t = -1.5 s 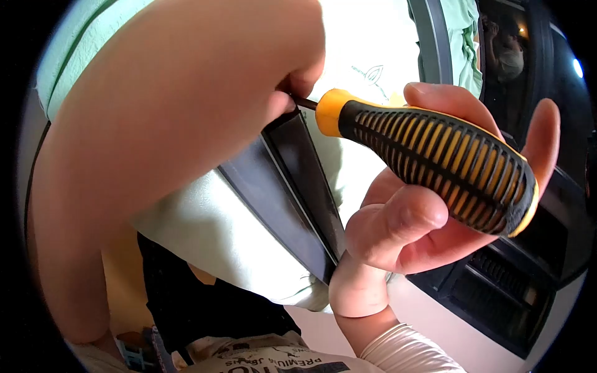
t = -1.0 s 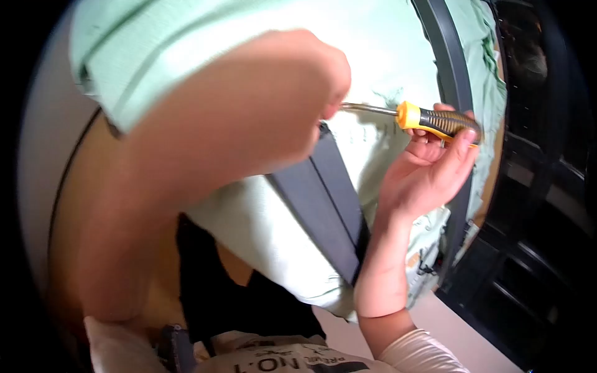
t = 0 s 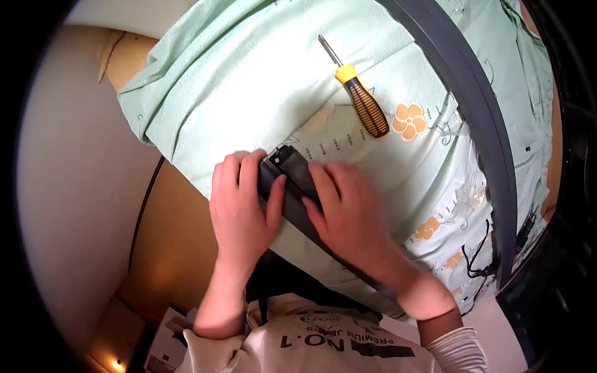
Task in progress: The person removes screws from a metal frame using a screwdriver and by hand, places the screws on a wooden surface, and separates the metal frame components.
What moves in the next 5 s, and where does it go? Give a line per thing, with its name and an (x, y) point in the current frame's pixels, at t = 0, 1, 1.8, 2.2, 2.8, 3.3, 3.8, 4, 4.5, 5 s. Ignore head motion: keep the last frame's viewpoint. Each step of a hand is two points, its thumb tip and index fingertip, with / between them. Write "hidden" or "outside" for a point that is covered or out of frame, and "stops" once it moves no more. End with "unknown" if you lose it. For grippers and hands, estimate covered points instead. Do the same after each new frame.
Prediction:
long dark grey metal frame bar: (340, 247) (343, 261) (387, 247) stops
left hand: (271, 182)/(262, 153) (284, 194)/(263, 160) (141, 136)/(132, 126) (134, 44)/(128, 35) (129, 44)/(126, 37) (129, 45)/(126, 37) (131, 42)/(130, 37) (130, 43)/(130, 38) (129, 45)/(129, 37) (125, 49)/(122, 38)
right hand: (310, 202)/(312, 172) (331, 179)/(336, 192) (309, 131)/(306, 123) (118, 75)/(112, 68) (133, 41)/(128, 26) (142, 68)/(135, 51) (144, 55)/(136, 37) (145, 56)/(136, 37) (142, 52)/(138, 34) (148, 48)/(137, 31)

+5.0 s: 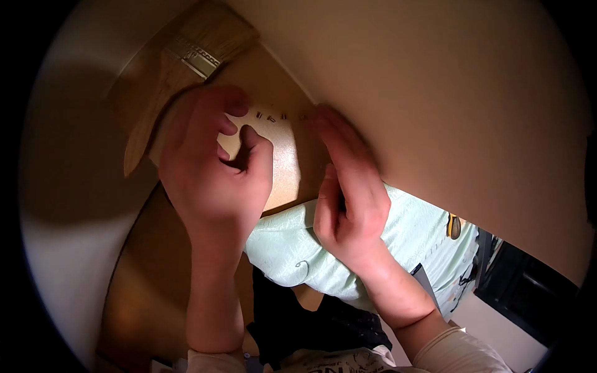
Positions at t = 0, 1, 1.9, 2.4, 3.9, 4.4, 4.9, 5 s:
left hand: (240, 135)/(244, 109) (235, 135)/(245, 121) (258, 134)/(262, 119) (251, 137)/(256, 108) (295, 322)/(288, 322) (377, 299)/(369, 311) (316, 285)/(309, 275) (331, 302)/(320, 292)
right hand: (338, 174)/(322, 129) (321, 170)/(308, 137) (331, 176)/(313, 133) (337, 176)/(325, 138) (402, 328)/(398, 329) (420, 325)/(416, 328) (419, 324)/(417, 323) (418, 325)/(415, 323)

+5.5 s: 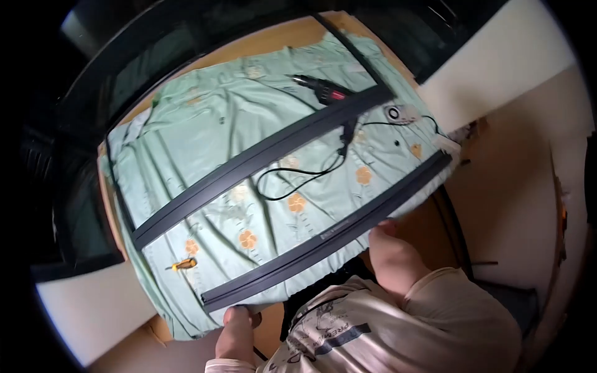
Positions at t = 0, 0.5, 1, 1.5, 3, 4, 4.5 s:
right hand: (389, 213)/(382, 215) (385, 230)/(379, 232) (383, 262)/(377, 263) (381, 259)/(376, 259) (379, 214)/(379, 211) (386, 213)/(384, 215) (311, 269)/(312, 268)

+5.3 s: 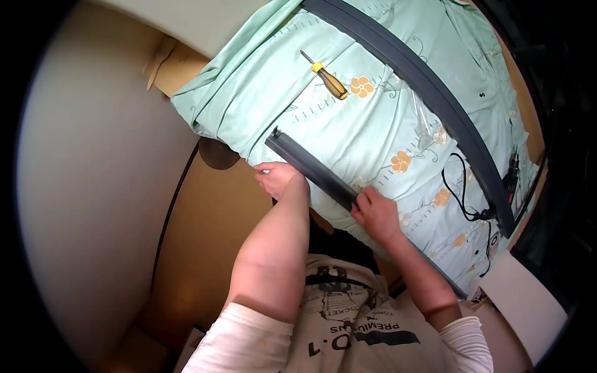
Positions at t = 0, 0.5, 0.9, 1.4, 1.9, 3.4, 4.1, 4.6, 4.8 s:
yellow and black screwdriver: (326, 77) (326, 77) (326, 77) (326, 77) (327, 76) (293, 126) (275, 127) (283, 124) (286, 127)
long dark grey metal frame bar: (364, 209) (354, 219) (365, 213) (371, 211) (377, 206) (386, 200) stops
left hand: (256, 167)/(262, 174) (256, 164)/(263, 172) (257, 173)/(263, 181) (275, 152)/(270, 147) (283, 151)/(274, 144) (288, 153)/(274, 145) stops
right hand: (357, 206)/(363, 204) (345, 219)/(349, 220) (348, 212)/(350, 212) (341, 211)/(343, 209) (330, 98)/(336, 80) (287, 132)/(296, 86) (273, 141)/(269, 93) (277, 130)/(276, 85) (277, 128)/(280, 83)

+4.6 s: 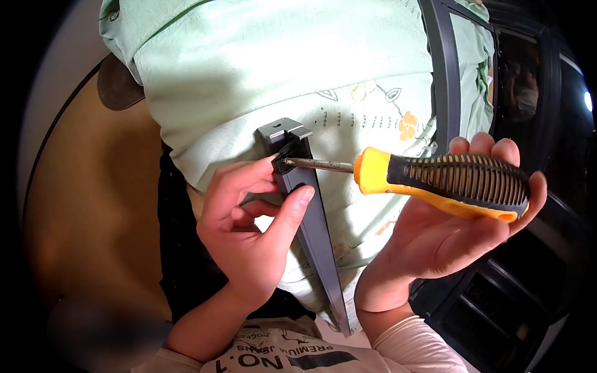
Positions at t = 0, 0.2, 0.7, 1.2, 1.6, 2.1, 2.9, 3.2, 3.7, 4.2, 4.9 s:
yellow and black screwdriver: (415, 176) (413, 183) (419, 175) (414, 189) (418, 175) (415, 183) (437, 193) (349, 176) (364, 166) (429, 213) (409, 225)
long dark grey metal frame bar: (319, 241) (318, 241) (317, 241) (317, 239) (318, 241) (319, 241) (320, 241) (321, 246) (321, 244) (355, 254) (379, 236)
small silver screw: (286, 161) (288, 162) (287, 162) (288, 162) (286, 161) (285, 162) (287, 158) (293, 157) (313, 151) (391, 189) (375, 204)
right hand: (504, 254)/(537, 146) (512, 254)/(537, 147) (498, 263)/(545, 169) (516, 296)/(534, 141) (504, 254)/(547, 151) (515, 246)/(532, 137) (460, 190)/(473, 144) (297, 169)/(319, 159) (321, 161)/(329, 152) (415, 195)/(411, 194) (390, 218)/(392, 217)

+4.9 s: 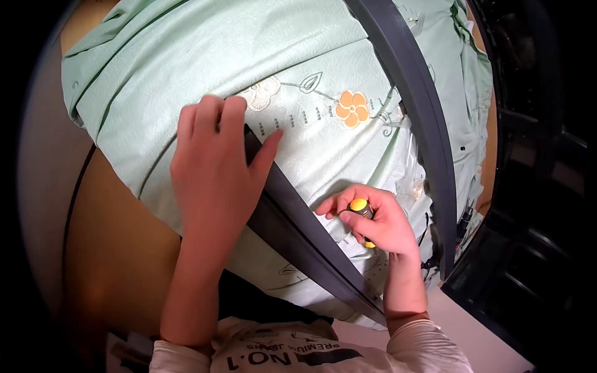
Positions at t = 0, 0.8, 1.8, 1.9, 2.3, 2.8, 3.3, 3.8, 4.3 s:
yellow and black screwdriver: (364, 224) (329, 238) (371, 253) (365, 258) (341, 243) (292, 116) (280, 114) (252, 128) (269, 120)
long dark grey metal frame bar: (303, 242) (262, 225) (262, 225) (262, 225) (262, 225) (251, 208) (254, 204) (254, 209) (254, 210)
small silver screw: (279, 211) (275, 228) (288, 242) (288, 238) (240, 223) (226, 127) (222, 125) (210, 130) (233, 129)
left hand: (264, 134)/(242, 122) (263, 240)/(257, 232) (263, 245)/(270, 236) (264, 243)/(272, 235) (236, 227)/(248, 215) (222, 161)/(208, 127) (234, 156)/(224, 126) (233, 156)/(227, 126) (232, 147)/(230, 129)
right hand: (341, 218)/(342, 217) (347, 218)/(343, 203) (481, 270)/(479, 242) (475, 299)/(480, 251) (434, 330)/(523, 185) (349, 133)/(396, 42) (314, 123)/(360, 41) (271, 172)/(324, 52) (295, 140)/(346, 43)

